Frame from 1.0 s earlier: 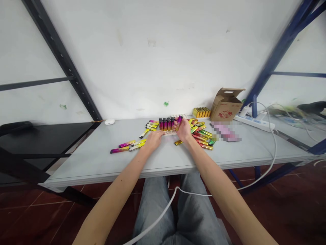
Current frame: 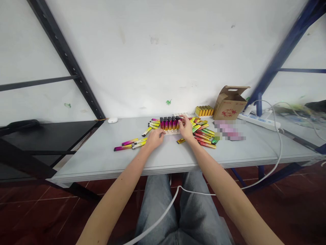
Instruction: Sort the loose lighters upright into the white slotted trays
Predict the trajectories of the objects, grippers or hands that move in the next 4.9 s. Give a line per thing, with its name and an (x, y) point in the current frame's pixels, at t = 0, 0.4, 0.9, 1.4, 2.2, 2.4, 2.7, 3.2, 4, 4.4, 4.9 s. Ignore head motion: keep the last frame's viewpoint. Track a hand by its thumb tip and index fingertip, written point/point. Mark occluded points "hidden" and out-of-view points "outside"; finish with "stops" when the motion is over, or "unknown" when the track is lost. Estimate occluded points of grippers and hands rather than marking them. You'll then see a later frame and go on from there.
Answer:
purple and gold lighter: (129, 142) (129, 142) (132, 139) (135, 137) (146, 122) (160, 120) (165, 125) (175, 121) (184, 123) (175, 123) (163, 125)
left hand: (162, 134)/(166, 135) (160, 132)/(164, 132) (138, 146)/(135, 138) (143, 139)/(140, 132) (148, 121)/(144, 113) (163, 120)/(160, 112) (167, 122)/(162, 112) (150, 122)/(151, 124) (151, 123)/(153, 126) stops
right hand: (179, 120)/(179, 117) (179, 122)/(176, 119) (179, 123)/(178, 116) (179, 123)/(178, 117) (173, 126)/(171, 119) (167, 128)/(167, 120) (167, 127)/(167, 124) (174, 121)/(173, 122) (186, 116)/(182, 123) (176, 117)/(174, 119) (167, 127)/(166, 124)

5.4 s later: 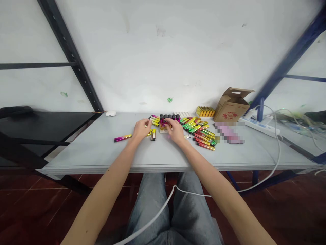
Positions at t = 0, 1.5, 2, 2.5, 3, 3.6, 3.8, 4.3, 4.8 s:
purple and gold lighter: (123, 137) (158, 120) (174, 121) (181, 124) (181, 124) (180, 124) (178, 123) (170, 122) (166, 123)
left hand: (151, 121)/(152, 124) (158, 116)/(155, 112) (167, 127)/(166, 126) (160, 127)/(160, 128) (159, 126)/(159, 127) (157, 125)/(158, 129) (157, 125)/(158, 129) (158, 129)/(159, 124) (158, 129)/(159, 126)
right hand: (166, 124)/(163, 120) (161, 128)/(161, 123) (178, 114)/(178, 115) (182, 112)/(178, 118) (185, 112)/(180, 122) (184, 113)/(176, 121) (180, 115)/(174, 121) (170, 121)/(171, 119) (169, 122)/(170, 120)

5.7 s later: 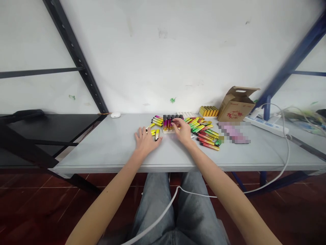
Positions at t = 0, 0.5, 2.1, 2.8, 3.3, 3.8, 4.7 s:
purple and gold lighter: (159, 117) (159, 117) hidden (158, 118) (156, 112) (170, 115) (184, 121)
left hand: (161, 137)/(150, 128) (153, 135)/(146, 126) unknown
right hand: (173, 123)/(172, 121) (173, 123)/(171, 122) (172, 126)/(169, 120) (172, 125)/(169, 119) (172, 125)/(171, 116) (175, 120)/(175, 115) (181, 123)/(180, 119)

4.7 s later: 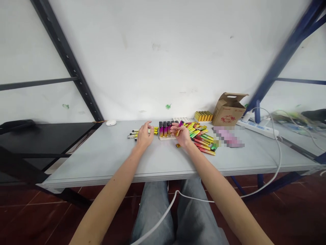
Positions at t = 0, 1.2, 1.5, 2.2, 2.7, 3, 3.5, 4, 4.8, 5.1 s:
purple and gold lighter: (180, 127) (175, 129) (170, 129) stops
left hand: (152, 127)/(152, 122) (150, 128)/(153, 130) (149, 128)/(153, 131) (149, 128)/(152, 131) (150, 129)/(152, 132) (157, 134)/(155, 129) (162, 141)/(159, 136) (160, 140)/(158, 137) (157, 138)/(158, 135) (155, 137)/(157, 133)
right hand: (177, 129)/(176, 126) (177, 120)/(174, 124) (169, 127)/(169, 126) (170, 129)/(169, 127) (172, 131)/(169, 125) (176, 129)/(179, 121) (174, 131)/(176, 124) (179, 130)/(181, 121) (170, 138)/(175, 126) (170, 137)/(177, 126)

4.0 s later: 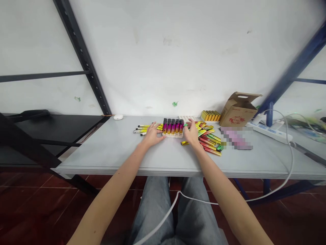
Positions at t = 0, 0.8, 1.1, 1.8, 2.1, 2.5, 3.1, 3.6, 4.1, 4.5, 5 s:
left hand: (165, 137)/(164, 133) (162, 134)/(163, 131) (160, 133)/(162, 129) (156, 132)/(157, 129) (158, 132)/(159, 129) (160, 131)/(161, 129) (159, 130)/(161, 128) (152, 128)/(152, 125) (143, 125)/(139, 119) (144, 129)/(142, 125) (144, 129)/(141, 127)
right hand: (185, 128)/(188, 119) (175, 135)/(181, 124) (175, 134)/(182, 123) (186, 122)/(188, 119) (189, 127)/(188, 125) (188, 127)/(187, 127) (196, 123)/(192, 122) (189, 125)/(187, 124) (188, 126)/(186, 126) (189, 126)/(187, 126) (185, 129)/(184, 129)

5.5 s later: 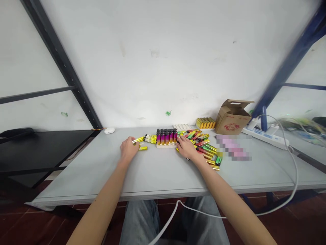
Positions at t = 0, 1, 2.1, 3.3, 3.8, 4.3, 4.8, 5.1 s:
silver and yellow lighter: (138, 140) (133, 135) (177, 132) (172, 138) stops
left hand: (136, 142)/(135, 140) (134, 134)/(130, 129) (148, 139)/(152, 140) (149, 138)/(152, 139) (149, 138)/(152, 138) (152, 145)/(154, 142) stops
right hand: (177, 143)/(176, 139) (180, 137)/(180, 129) (178, 129)/(174, 126) (174, 136)/(171, 133) (173, 137)/(171, 135) (171, 147)/(172, 127) (173, 145)/(172, 127) (170, 144)/(174, 126)

